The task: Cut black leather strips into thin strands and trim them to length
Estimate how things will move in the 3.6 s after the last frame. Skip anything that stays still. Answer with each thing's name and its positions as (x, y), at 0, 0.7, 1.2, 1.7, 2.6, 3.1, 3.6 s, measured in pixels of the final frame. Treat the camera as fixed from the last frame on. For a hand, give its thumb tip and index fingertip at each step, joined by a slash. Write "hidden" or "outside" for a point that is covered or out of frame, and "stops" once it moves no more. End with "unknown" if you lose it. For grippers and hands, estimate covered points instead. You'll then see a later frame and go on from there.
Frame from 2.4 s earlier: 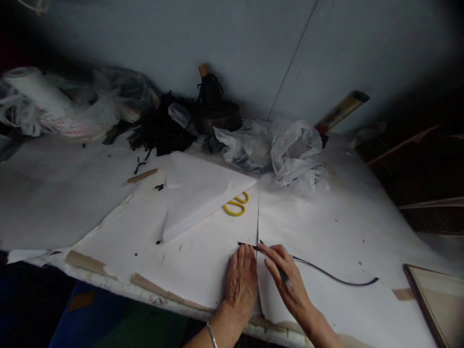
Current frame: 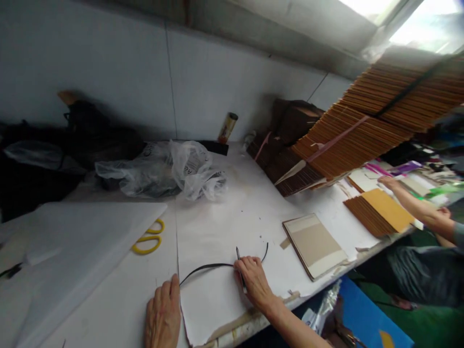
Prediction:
short black strip: (221, 265) (177, 253) (99, 251) (175, 189) (88, 277) outside outside
pen: (241, 269) (196, 266) (27, 291) (162, 195) (10, 304) outside hidden
left hand: (168, 296)/(178, 278) outside unknown
right hand: (243, 271)/(235, 270) (179, 273)/(189, 262) (13, 305)/(23, 287) (154, 202)/(155, 194) (13, 294)/outside unknown

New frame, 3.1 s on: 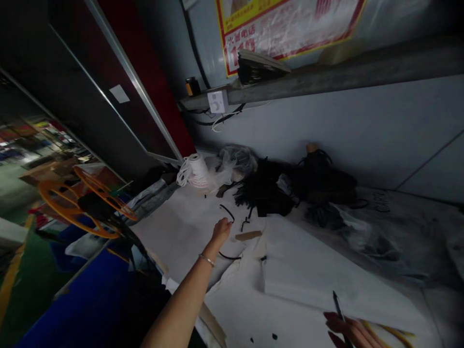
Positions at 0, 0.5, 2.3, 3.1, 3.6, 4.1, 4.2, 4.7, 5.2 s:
short black strip: (220, 246) (218, 234) stops
pen: (319, 324) (251, 281) hidden hidden hidden hidden hidden hidden hidden
left hand: (234, 217)/(233, 221) (222, 258)/(228, 263) (136, 278)/(134, 279) unknown

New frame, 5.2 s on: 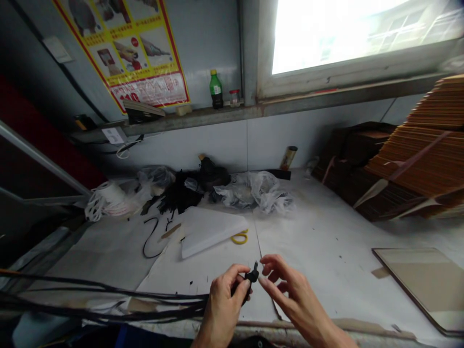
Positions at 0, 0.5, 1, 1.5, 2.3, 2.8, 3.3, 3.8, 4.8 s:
bundle of long black strips: (203, 303) (200, 297) (200, 304) (193, 305) (198, 301) (201, 301) (196, 308) (195, 303) (198, 309)
left hand: (249, 280)/(253, 275) (243, 284)/(251, 282) (242, 278)/(244, 283) (240, 289)/(250, 290) (236, 283)/(246, 286) (237, 277)/(246, 283) (234, 269)/(242, 267) (227, 267)/(236, 270) (263, 295)/(258, 276)
right hand: (261, 273)/(259, 264) (258, 281)/(253, 281) (257, 284)/(253, 284) (256, 286)/(253, 287) (252, 283)/(252, 286) (253, 284)/(252, 287) (245, 282)/(247, 286) (242, 285)/(240, 287) (250, 253)/(247, 259)

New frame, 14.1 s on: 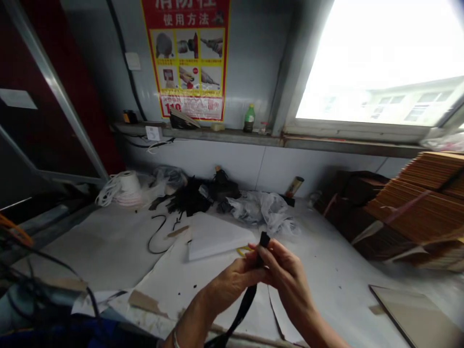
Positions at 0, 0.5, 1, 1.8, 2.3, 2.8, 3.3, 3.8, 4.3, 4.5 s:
bundle of long black strips: (245, 304) (255, 296) (269, 284) (276, 276) (307, 284) (329, 294) (326, 298) (324, 296) (315, 293) (313, 293)
left hand: (273, 273)/(281, 253) (261, 264)/(267, 282) (275, 260)/(276, 279) (280, 276)/(277, 293) (311, 284)/(310, 294) (315, 288)/(309, 303) (315, 291)/(314, 304) (304, 289)/(299, 307) (283, 283)/(280, 295) (279, 282)/(274, 291)
right hand: (259, 249)/(255, 253) (261, 250)/(256, 259) (274, 250)/(267, 257) (282, 262)/(279, 273) (316, 275)/(314, 285) (354, 291)/(355, 299) (356, 289)/(358, 296) (353, 288)/(355, 296) (356, 294)/(359, 301) (354, 295)/(356, 302)

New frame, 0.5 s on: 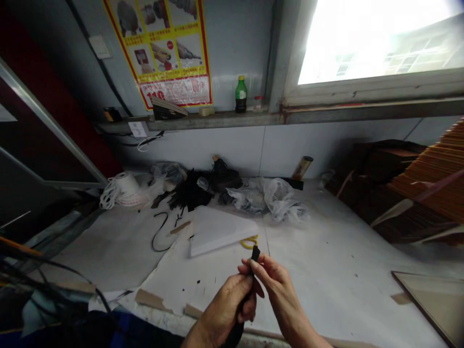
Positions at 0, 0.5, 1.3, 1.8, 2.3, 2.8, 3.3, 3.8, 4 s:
bundle of long black strips: (241, 314) (262, 293) (275, 276) (314, 279) (340, 285) (337, 289) (335, 287) (325, 283) (322, 283)
left hand: (251, 272)/(258, 291) (270, 264)/(273, 283) (279, 275)/(278, 294) (319, 279)/(317, 289) (324, 281)/(317, 295) (324, 284)/(323, 297) (311, 282)/(306, 300) (287, 276)/(284, 289) (283, 275)/(278, 285)
right hand: (248, 258)/(246, 265) (267, 252)/(262, 258) (282, 261)/(279, 272) (324, 268)/(322, 279) (371, 281)/(372, 289) (373, 277)/(375, 284) (370, 277)/(372, 284) (373, 282)/(376, 289) (371, 283)/(373, 289)

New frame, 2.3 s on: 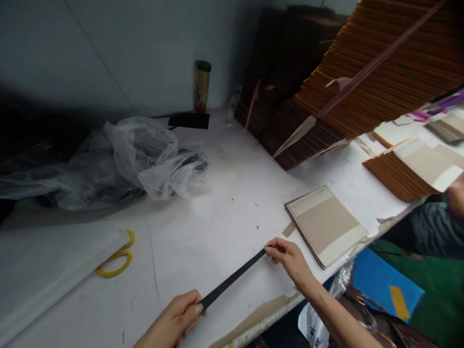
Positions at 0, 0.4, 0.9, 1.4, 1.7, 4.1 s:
bundle of long black strips: (232, 278) (229, 284) (227, 281) (217, 278) (215, 279) (221, 260)
left hand: (206, 302)/(203, 317) (206, 307)/(205, 327) (185, 321)/(183, 345) (154, 322)/(151, 345) (147, 322)/(142, 343) (156, 295)/(153, 309)
right hand: (264, 248)/(266, 251) (267, 232)/(269, 233) (265, 234)/(267, 235) (268, 238)/(270, 236) (266, 239)/(268, 237) unknown

